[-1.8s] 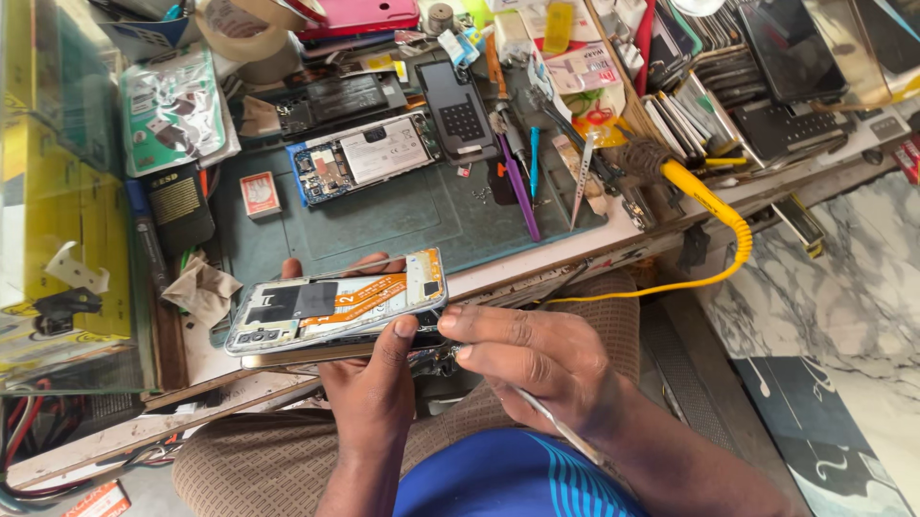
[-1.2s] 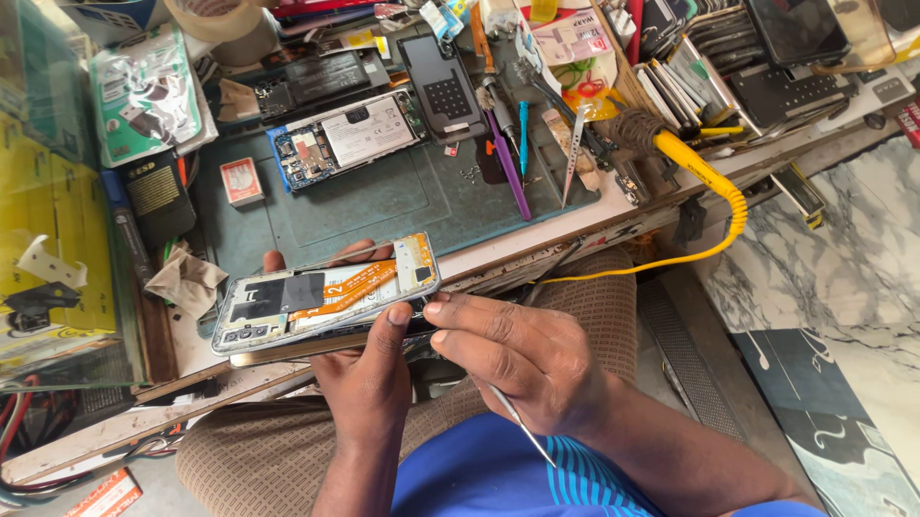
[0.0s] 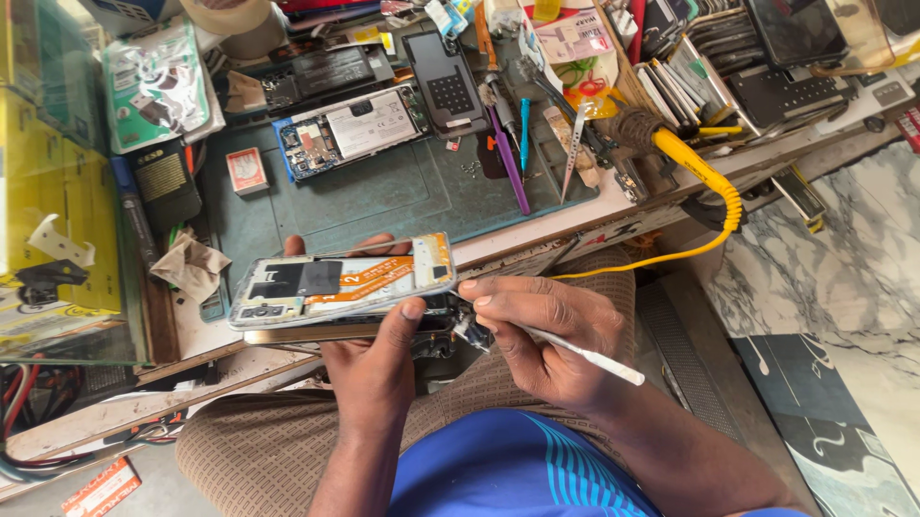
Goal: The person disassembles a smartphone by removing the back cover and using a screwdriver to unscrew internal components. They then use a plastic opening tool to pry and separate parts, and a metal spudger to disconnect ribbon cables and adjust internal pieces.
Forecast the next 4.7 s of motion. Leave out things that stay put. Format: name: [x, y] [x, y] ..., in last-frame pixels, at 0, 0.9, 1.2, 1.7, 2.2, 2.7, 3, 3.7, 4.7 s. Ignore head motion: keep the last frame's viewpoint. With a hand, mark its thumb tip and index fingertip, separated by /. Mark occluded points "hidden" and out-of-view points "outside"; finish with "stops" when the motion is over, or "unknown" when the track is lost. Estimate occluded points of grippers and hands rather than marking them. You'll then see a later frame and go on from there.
light blue smartphone with exposed orange ribbon cables: [345, 289] [393, 306] [415, 326] [426, 341] [429, 342] [444, 337] [451, 342] [471, 351] [472, 345]
thin metal spudger: [553, 340] [688, 256] [569, 248] [484, 281] [458, 349] [469, 337] [477, 325] [502, 342] [521, 325]
flat pale blue plastic opening pick: [377, 247] [331, 228] [363, 229] [385, 244] [399, 267] [421, 259] [427, 261] [443, 263] [420, 265]
left hand: [418, 303]/[293, 240] [440, 374]/[362, 223] [450, 403]/[397, 235] [448, 417]/[415, 258] [479, 422]/[465, 339] [488, 408]/[476, 326] [494, 407]/[490, 351] [496, 422]/[504, 364] [493, 395]/[440, 294]
right hand: [485, 313]/[488, 298] [634, 268]/[622, 248] [552, 254]/[528, 251] [471, 314]/[470, 291] [447, 402]/[457, 351] [459, 383]/[481, 369] [465, 375]/[484, 365] [479, 393]/[497, 375] [494, 376]/[489, 326]

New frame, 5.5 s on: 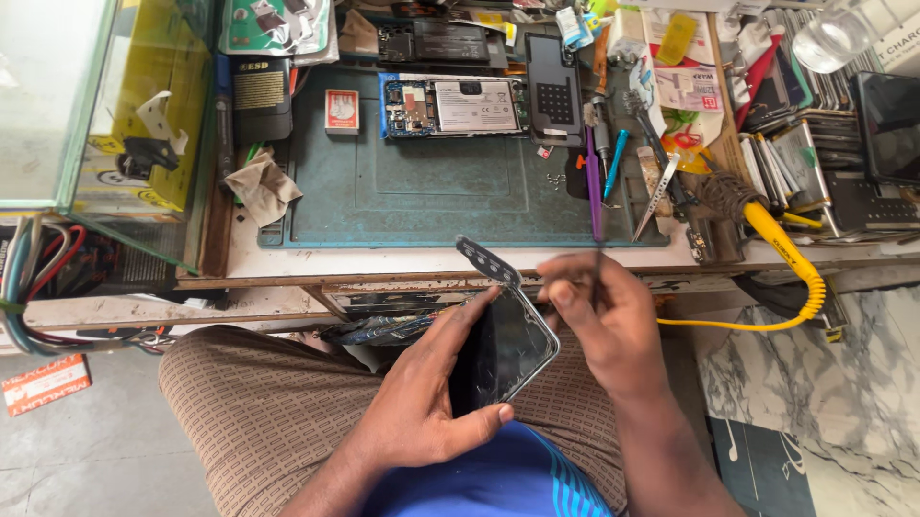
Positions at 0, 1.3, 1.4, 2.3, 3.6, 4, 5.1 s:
light blue smartphone with exposed orange ribbon cables: [502, 353] [450, 385] [424, 395] [420, 377] [458, 349] [443, 369] [440, 379]
thin metal spudger: [597, 280] [577, 266] [586, 251] [651, 136] [562, 349] [557, 367] [559, 426]
flat pale blue plastic opening pick: [487, 260] [535, 300] [592, 248] [631, 150] [628, 166] stops
left hand: [503, 417]/[487, 288] [404, 365]/[515, 343] [375, 377]/[497, 345] [385, 361]/[473, 315] [479, 355]/[446, 302] [465, 350]/[446, 321] [470, 362]/[424, 357]
right hand: [559, 290]/[549, 274] [552, 283]/[548, 287] [602, 242]/[601, 246] [645, 149]/[657, 154] [490, 345]/[502, 323] [501, 345]/[489, 327] [480, 374]/[492, 364]

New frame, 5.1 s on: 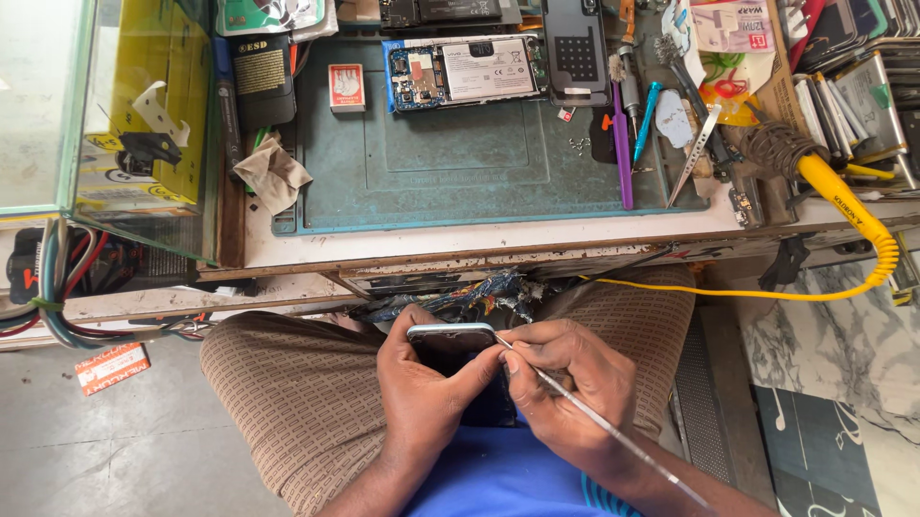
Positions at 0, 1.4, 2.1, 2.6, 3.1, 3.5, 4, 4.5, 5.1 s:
light blue smartphone with exposed orange ribbon cables: [467, 366] [461, 362] [462, 374] [461, 376] [461, 371] [455, 386] [473, 354] [527, 310] [537, 296]
thin metal spudger: [597, 418] [549, 430] [562, 438] [579, 440] [568, 431] [609, 385] [612, 392] [642, 350] [646, 338]
left hand: [498, 347]/[450, 342] [422, 317]/[439, 329] [426, 318]/[444, 328] [433, 329]/[440, 356] [432, 325]/[442, 354] [385, 316]/[418, 339] [411, 259]/[459, 283] [430, 275]/[477, 271] [450, 258]/[485, 267]
right hand: [509, 361]/[521, 351] [483, 370]/[499, 360] [486, 374]/[503, 365] [490, 375]/[502, 371] [486, 360]/[498, 356] [526, 334]/[506, 312] [513, 363]/[503, 348] [581, 327]/[575, 307] [580, 318]/[580, 300]

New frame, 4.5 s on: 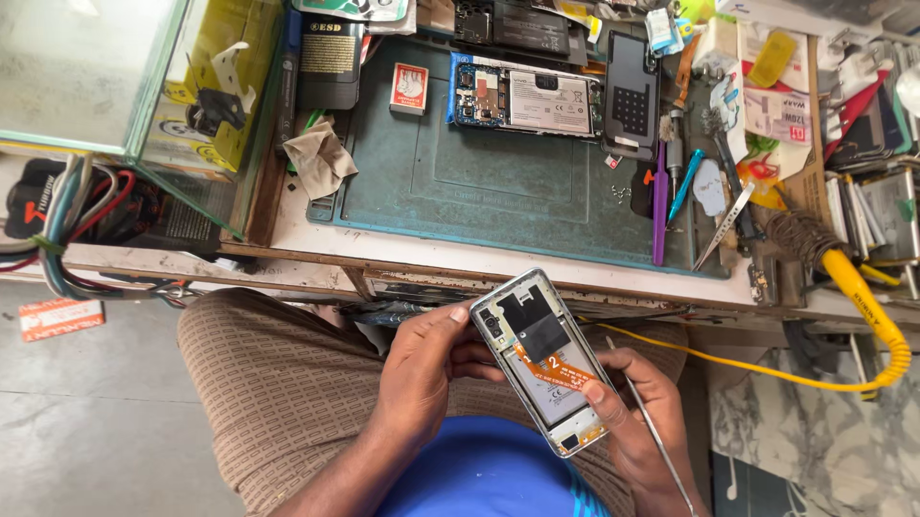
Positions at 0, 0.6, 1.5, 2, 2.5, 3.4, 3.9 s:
light blue smartphone with exposed orange ribbon cables: [543, 362] [554, 349] [553, 361] [552, 363] [542, 360] [546, 357] [522, 329]
thin metal spudger: [650, 425] [655, 413] [658, 424] [658, 434] [646, 437] [650, 436] [629, 436]
left hand: [456, 309]/[501, 313] [476, 294]/[507, 309] [478, 311]/[513, 306] [492, 330]/[515, 317] [502, 342]/[506, 299] [496, 328]/[506, 305] [517, 353]/[511, 292]
right hand: [591, 389]/[586, 365] [592, 379]/[592, 360] [598, 385]/[593, 363] [595, 390]/[590, 365] [584, 388]/[580, 365] [587, 383]/[584, 364] [584, 384]/[576, 349]

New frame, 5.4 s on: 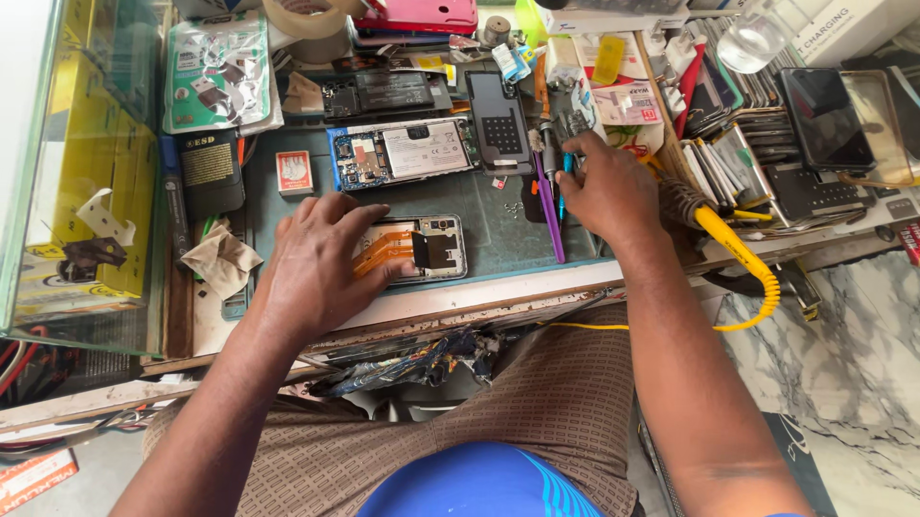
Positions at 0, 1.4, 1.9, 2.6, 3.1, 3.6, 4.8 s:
light blue smartphone with exposed orange ribbon cables: [395, 251] [394, 245] [394, 245] [394, 245] [394, 245] [394, 232] [396, 229]
small turquoise screwdriver: [565, 180] [507, 181] [527, 222] [540, 256] [502, 163] [469, 129] [455, 127]
left hand: [406, 270]/[380, 208] [454, 264]/[442, 229] [479, 273]/[479, 270] [490, 306]/[483, 308] [465, 265]/[443, 225] [461, 245]/[440, 207] [461, 242]/[440, 207]
right hand: [560, 182]/[573, 153] [512, 186]/[542, 132] [537, 218]/[567, 173] [541, 255]/[580, 194] [489, 178]/[533, 117] [463, 159]/[486, 97] [455, 159]/[464, 110]

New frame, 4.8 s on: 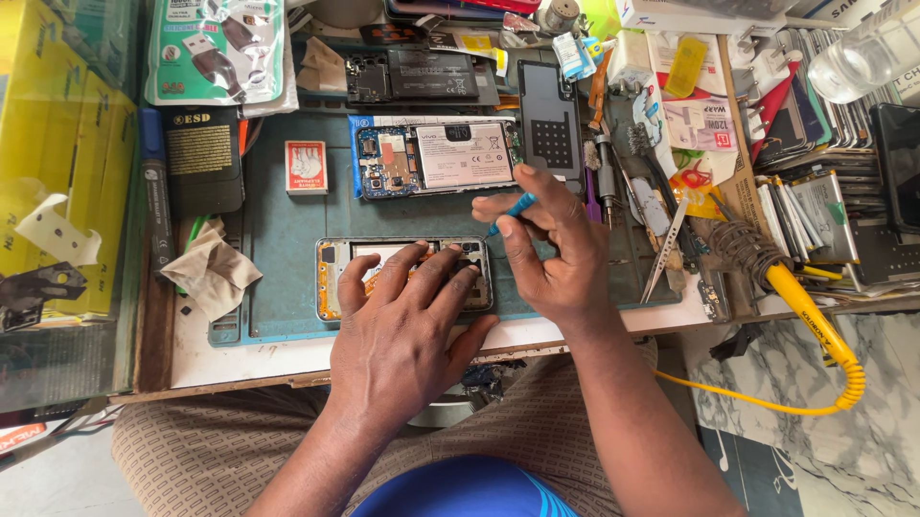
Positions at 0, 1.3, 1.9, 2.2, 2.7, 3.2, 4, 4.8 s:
light blue smartphone with exposed orange ribbon cables: [404, 277] [393, 290] [386, 290] [385, 291] [382, 291] [386, 290] [390, 277] [390, 280]
thin metal spudger: hidden hidden [642, 198] [646, 179] [645, 160] [636, 179] [539, 178] [536, 182]
small turquoise screwdriver: [513, 213] [652, 183] [638, 182] stops
left hand: [487, 322]/[465, 272] [477, 339]/[457, 287] [473, 342]/[452, 291] [471, 344]/[450, 292] [470, 345]/[449, 292] [471, 343]/[451, 289] [474, 328]/[451, 273] [473, 327]/[450, 275]
right hand: [495, 221]/[519, 167] [628, 179]/[656, 155] [614, 197]/[626, 195] [635, 166]/[649, 167] [632, 180]/[639, 187] [616, 187]/[631, 186] [513, 198]/[524, 182] [511, 202]/[525, 184]

